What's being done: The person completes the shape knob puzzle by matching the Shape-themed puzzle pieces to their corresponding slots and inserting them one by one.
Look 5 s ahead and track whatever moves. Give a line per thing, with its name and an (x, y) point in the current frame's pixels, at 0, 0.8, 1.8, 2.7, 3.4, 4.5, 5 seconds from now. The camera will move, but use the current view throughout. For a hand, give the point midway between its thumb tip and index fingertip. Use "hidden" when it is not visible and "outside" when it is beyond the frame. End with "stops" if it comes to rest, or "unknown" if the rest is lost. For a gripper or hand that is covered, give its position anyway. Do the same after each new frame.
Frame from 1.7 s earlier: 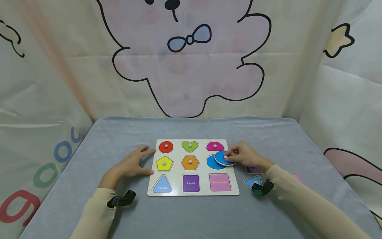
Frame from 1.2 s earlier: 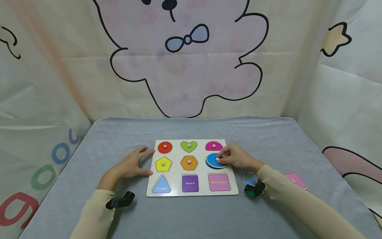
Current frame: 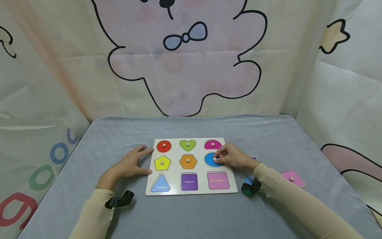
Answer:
right hand: (216, 161) (220, 156) (237, 161) (252, 175) (257, 181) (257, 183) (250, 179)

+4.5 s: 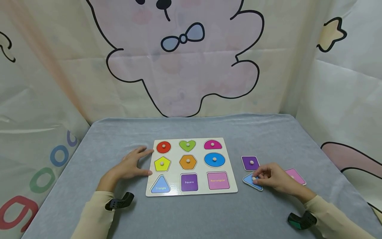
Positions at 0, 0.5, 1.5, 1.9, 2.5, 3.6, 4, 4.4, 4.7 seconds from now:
light blue triangle puzzle piece: (254, 181) (247, 177) (226, 168) (218, 166) (209, 165) (188, 169) (180, 173) (173, 177) (166, 181)
right hand: (257, 182) (250, 179) (228, 169) (220, 167) (211, 166) (191, 171) (181, 174) (173, 178) (167, 182)

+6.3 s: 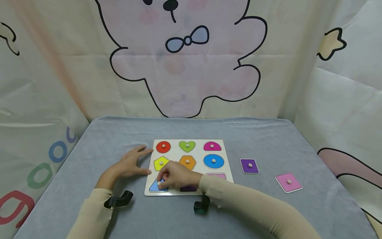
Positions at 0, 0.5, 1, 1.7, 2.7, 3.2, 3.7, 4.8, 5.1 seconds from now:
right hand: (159, 187) (159, 187) (159, 181) (181, 174) (210, 161) (217, 156) (232, 152) (252, 165) (253, 167)

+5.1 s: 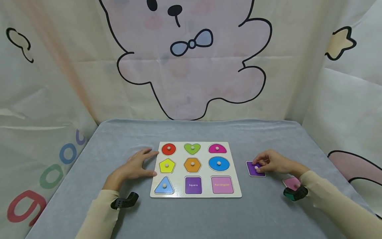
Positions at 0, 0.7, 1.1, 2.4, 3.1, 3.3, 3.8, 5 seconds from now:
purple square puzzle piece: (256, 169) (252, 165) (245, 164) (227, 169) (217, 173) (216, 175) (211, 179) (195, 184)
right hand: (259, 169) (255, 166) (248, 165) (230, 171) (219, 175) (217, 177) (212, 181) (196, 186)

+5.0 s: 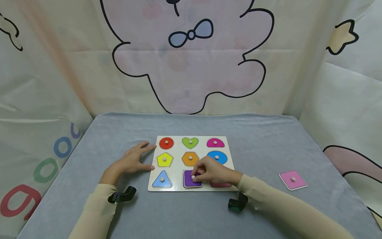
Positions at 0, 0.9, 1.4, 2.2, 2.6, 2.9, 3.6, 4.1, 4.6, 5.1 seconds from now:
right hand: (194, 180) (192, 181) (191, 179) (205, 173) (215, 170) (225, 169) (240, 166) (253, 166) (265, 167) (280, 167)

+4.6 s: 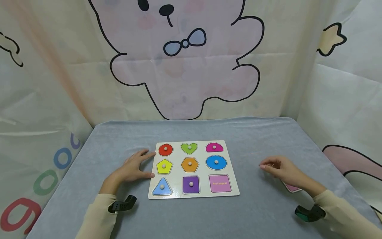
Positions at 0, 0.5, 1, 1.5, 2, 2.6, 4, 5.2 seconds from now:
pink rectangle puzzle piece: (293, 183) (293, 183) (293, 183) (294, 182) (293, 181) (290, 177) (258, 173) (235, 174)
right hand: (264, 169) (279, 169) (294, 170) (298, 178) (297, 182) (294, 178) (261, 174) (238, 175)

